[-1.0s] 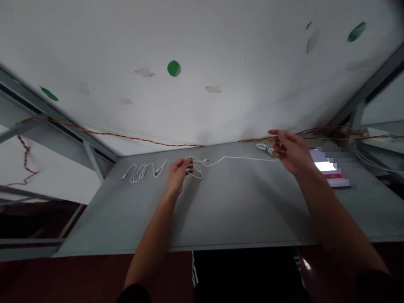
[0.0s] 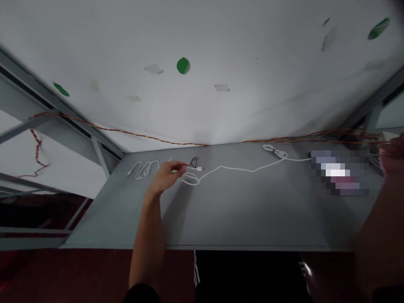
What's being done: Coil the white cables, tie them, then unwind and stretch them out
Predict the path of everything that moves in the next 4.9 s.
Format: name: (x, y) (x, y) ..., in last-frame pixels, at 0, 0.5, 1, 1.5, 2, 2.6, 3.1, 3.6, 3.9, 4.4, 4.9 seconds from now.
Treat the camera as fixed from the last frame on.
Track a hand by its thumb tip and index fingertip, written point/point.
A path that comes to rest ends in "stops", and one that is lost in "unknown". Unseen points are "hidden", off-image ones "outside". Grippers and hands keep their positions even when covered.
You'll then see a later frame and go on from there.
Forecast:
white charging cable: (246, 170) (252, 163) (234, 180) (232, 183) (232, 181) (233, 182) (233, 182) (234, 183) (234, 183) (224, 187) (232, 206)
left hand: (189, 170)/(188, 167) (131, 157)/(131, 158) (118, 165)/(117, 163) (123, 164)/(122, 160) (124, 164)/(124, 159) (131, 160)/(131, 156) (132, 160)/(132, 155) (132, 160)/(132, 155) (141, 157)/(138, 152) (219, 168)/(221, 166) (247, 186)/(247, 186)

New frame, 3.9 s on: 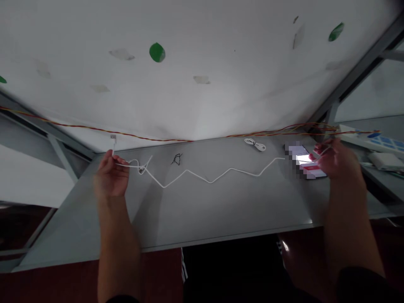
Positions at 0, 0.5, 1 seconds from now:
white charging cable: (218, 178) (209, 183) (217, 200)
left hand: (115, 157)/(112, 152) (203, 165)/(205, 162) (231, 180)/(231, 180)
right hand: (331, 137)/(327, 145) (231, 163)/(233, 169) (227, 172)/(227, 175)

